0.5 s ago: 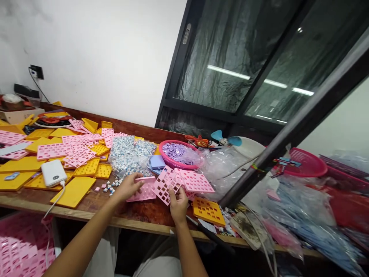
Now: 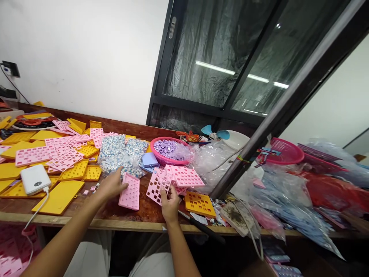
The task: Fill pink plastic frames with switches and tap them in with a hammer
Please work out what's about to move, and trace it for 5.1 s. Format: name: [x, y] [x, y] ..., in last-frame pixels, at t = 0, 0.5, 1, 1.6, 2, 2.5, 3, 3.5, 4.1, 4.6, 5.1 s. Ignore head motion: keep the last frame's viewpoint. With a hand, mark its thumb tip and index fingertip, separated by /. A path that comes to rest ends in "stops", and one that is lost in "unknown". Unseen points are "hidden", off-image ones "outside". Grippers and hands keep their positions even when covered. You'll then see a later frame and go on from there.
pink grid frame: [159, 185] [155, 183] [154, 183] [146, 197] [146, 201] [147, 202] [147, 202] [139, 186] [136, 195] [132, 197] [133, 197]
pink backing plate: [130, 192] [138, 199] [129, 198] [127, 202] [128, 202] [128, 202] [128, 202] [128, 202] hidden hidden hidden
left hand: [128, 185]/[126, 174] [133, 210]/[132, 207] [126, 202]/[122, 188] [125, 200]/[125, 192] [127, 192]/[128, 194] [129, 191]/[128, 193] [135, 181]/[133, 184] [137, 194]/[131, 177] [134, 206]/[131, 182] [133, 210]/[128, 185] [132, 210]/[127, 186]
right hand: [163, 188]/[163, 185] [161, 183]/[159, 177] [149, 172]/[150, 175] [141, 193]/[139, 181] [143, 191]/[143, 184] [144, 191]/[145, 185] [144, 191]/[147, 188] [144, 177]/[144, 173] [143, 195]/[140, 183] [139, 210]/[132, 185] [140, 210]/[133, 185]

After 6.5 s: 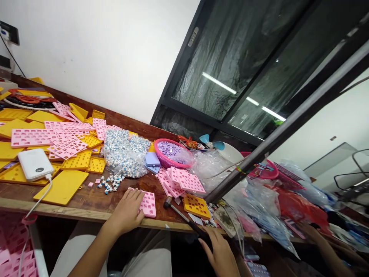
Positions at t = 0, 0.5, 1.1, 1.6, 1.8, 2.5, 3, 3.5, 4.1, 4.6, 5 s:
pink grid frame: [144, 203] [144, 203] [144, 200] [144, 195] [143, 194] [141, 196] [140, 198] stops
small black-handled hammer: [187, 220] [180, 205] [180, 208] [193, 215] [178, 225] [165, 221] [186, 215] [175, 232] [177, 229] [165, 232] [165, 234]
left hand: [142, 208]/[147, 195] [148, 210]/[146, 197] [148, 208]/[146, 197] [146, 202]/[143, 192] [143, 200]/[142, 190] [134, 193]/[137, 190] [143, 189]/[139, 183] [147, 194]/[151, 191] [147, 193]/[150, 190] [146, 191]/[148, 188] [144, 189]/[142, 185]
right hand: [202, 239]/[202, 229] [191, 220]/[187, 225] [189, 225]/[185, 230] [198, 235]/[192, 238] [193, 242]/[191, 250] [177, 237]/[177, 245] [194, 239]/[188, 244] [191, 250]/[192, 260] [188, 246]/[189, 256] [180, 247]/[182, 256] [179, 249]/[180, 257]

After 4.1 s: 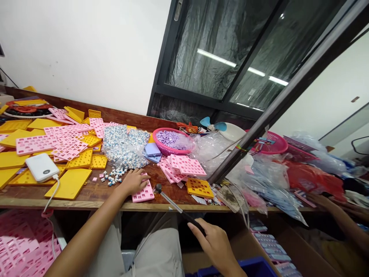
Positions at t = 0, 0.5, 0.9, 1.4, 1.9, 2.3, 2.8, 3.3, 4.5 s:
pink grid frame: [142, 190] [141, 188] [144, 188] [145, 189] [144, 190] [145, 190] [146, 188] [145, 189] [182, 162]
small black-handled hammer: [179, 210] [167, 213] [167, 215] [178, 200] [167, 204] [172, 187] [169, 186] [156, 186] [185, 196]
left hand: [148, 181]/[151, 178] [147, 180]/[149, 177] [145, 178]/[143, 175] [145, 178]/[141, 176] [146, 179]/[140, 178] [142, 175]/[141, 177] [136, 171]/[137, 173] [156, 212]/[154, 195] [191, 174]/[185, 158]
right hand: [188, 223]/[191, 231] [181, 224]/[184, 232] [179, 225]/[182, 232] [183, 217]/[182, 222] [176, 216]/[177, 220] [176, 201]/[176, 204] [175, 199]/[176, 206] [164, 191]/[167, 195] [185, 197]/[186, 197]

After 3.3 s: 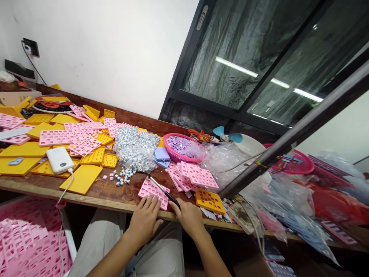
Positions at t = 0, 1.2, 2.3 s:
pink grid frame: [154, 194] [197, 172] [198, 167]
small black-handled hammer: [164, 192] [195, 209] [193, 205]
left hand: [164, 221]/[162, 202] [205, 187]/[199, 168] [115, 186]/[113, 181]
right hand: [173, 200]/[176, 205] [195, 210]/[196, 209] [203, 213]/[205, 211]

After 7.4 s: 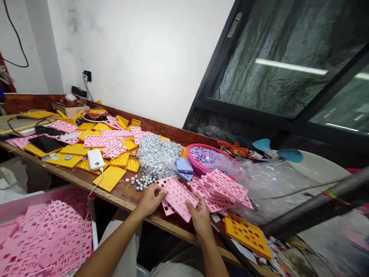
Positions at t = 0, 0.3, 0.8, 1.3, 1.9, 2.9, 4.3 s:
pink grid frame: [167, 196] [159, 191] [188, 173] [170, 202] [174, 199] [171, 204] [172, 205]
pink backing plate: [180, 199] [171, 199] [165, 199] [169, 214] hidden hidden hidden
left hand: [167, 191]/[164, 194] [159, 192]/[155, 195] [155, 191]/[151, 196] [159, 214]/[167, 187] [168, 210]/[168, 184] [170, 220]/[169, 193] [170, 211]/[169, 195]
right hand: [187, 198]/[192, 191] [185, 199]/[179, 194] [197, 178]/[197, 173] [179, 195]/[179, 193] [178, 216]/[176, 188] [174, 222]/[171, 192] [232, 254]/[231, 250]

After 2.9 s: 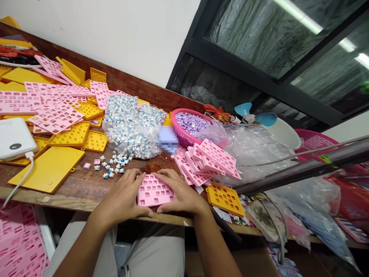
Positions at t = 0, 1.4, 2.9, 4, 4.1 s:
small black-handled hammer: [215, 217] [200, 205] [196, 207] [193, 220] [188, 220]
left hand: [153, 213]/[151, 177] [153, 200]/[151, 178] [152, 197]/[150, 177] [147, 188]/[151, 176] [147, 188]/[151, 176]
right hand: [158, 214]/[153, 173] [221, 229]/[217, 223] [215, 231]/[214, 229] [214, 258]/[210, 252] [209, 255]/[207, 251]

